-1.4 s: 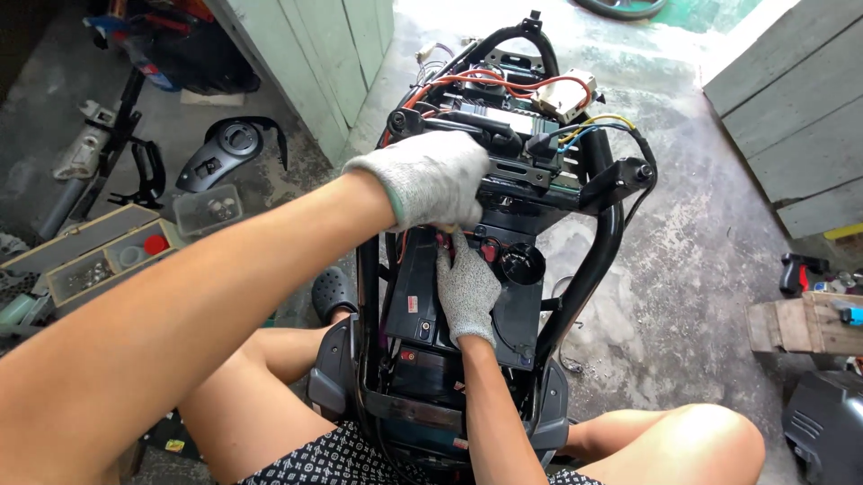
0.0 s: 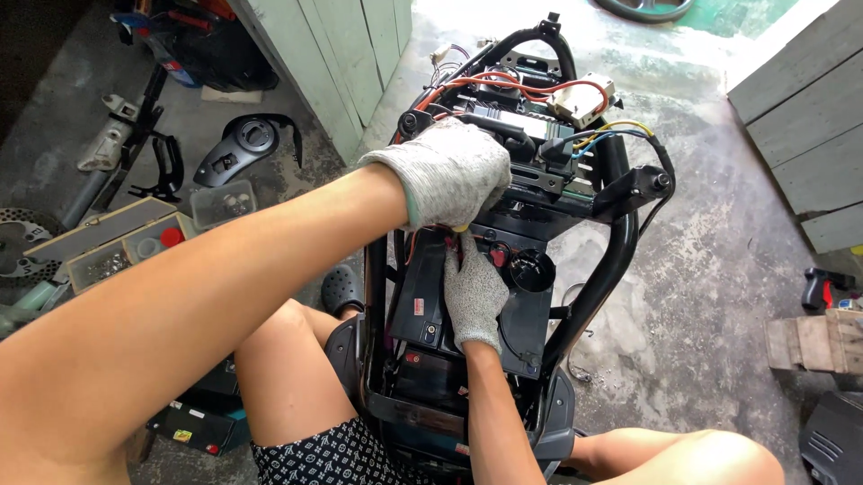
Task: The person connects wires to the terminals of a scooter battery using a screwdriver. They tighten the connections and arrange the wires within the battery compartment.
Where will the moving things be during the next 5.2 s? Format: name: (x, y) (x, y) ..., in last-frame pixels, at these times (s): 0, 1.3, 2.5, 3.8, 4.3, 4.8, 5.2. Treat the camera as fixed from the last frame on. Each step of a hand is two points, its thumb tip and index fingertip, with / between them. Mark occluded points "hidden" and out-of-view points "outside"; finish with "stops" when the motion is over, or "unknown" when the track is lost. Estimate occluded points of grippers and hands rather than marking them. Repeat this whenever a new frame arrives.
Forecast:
yellow and black screwdriver: (458, 228) (465, 224) (436, 271) (443, 241) (467, 221) (476, 200) (482, 214)
left hand: (465, 206)/(474, 198) (463, 223)/(466, 209) (424, 311)/(421, 262) (446, 227)/(425, 224) (469, 229)/(452, 231) (475, 205)/(449, 199) (458, 223)/(449, 219)
right hand: (450, 254)/(467, 230) (450, 254)/(466, 229) (481, 235)/(467, 240) (448, 254)/(461, 245) (451, 253)/(463, 244) stops

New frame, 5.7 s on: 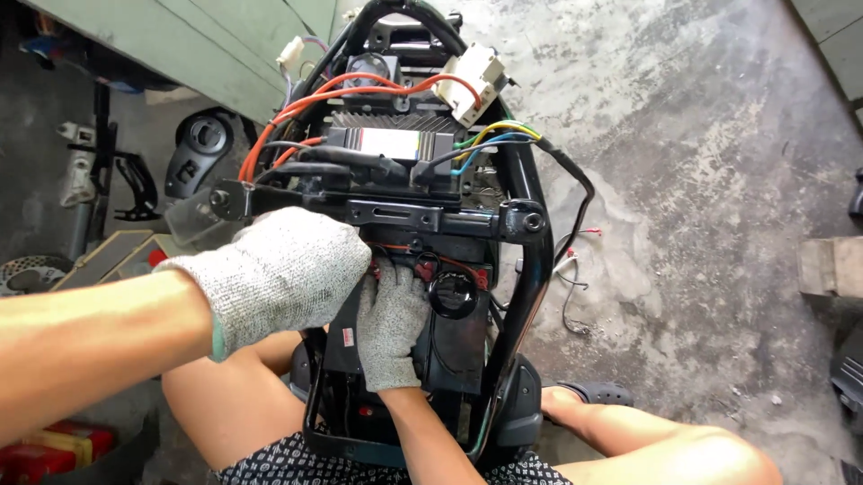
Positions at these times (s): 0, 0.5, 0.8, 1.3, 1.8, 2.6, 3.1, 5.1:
yellow and black screwdriver: (347, 279) (350, 284) (295, 296) (248, 356) (221, 342) (145, 362) outside (630, 313)
left hand: (332, 288)/(332, 280) (315, 292)/(312, 281) (275, 324)/(258, 304) (203, 391)/(243, 361) (185, 370)/(236, 349) (127, 400)/(175, 365) outside unknown
right hand: (368, 277)/(384, 256) (368, 285)/(391, 261) (373, 333)/(397, 295) (354, 288)/(367, 269) (360, 278)/(367, 259) (342, 356)/(353, 315) outside/(367, 483) (612, 308)/(614, 309)

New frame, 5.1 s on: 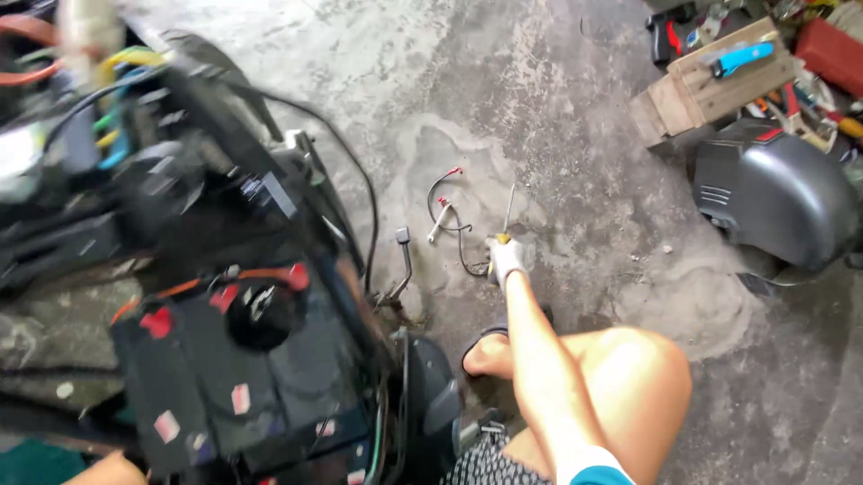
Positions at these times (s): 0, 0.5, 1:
yellow and black screwdriver: (503, 237) (478, 236) (463, 207)
right hand: (485, 239)/(489, 239) (461, 236)/(482, 231) (444, 209)/(454, 208)

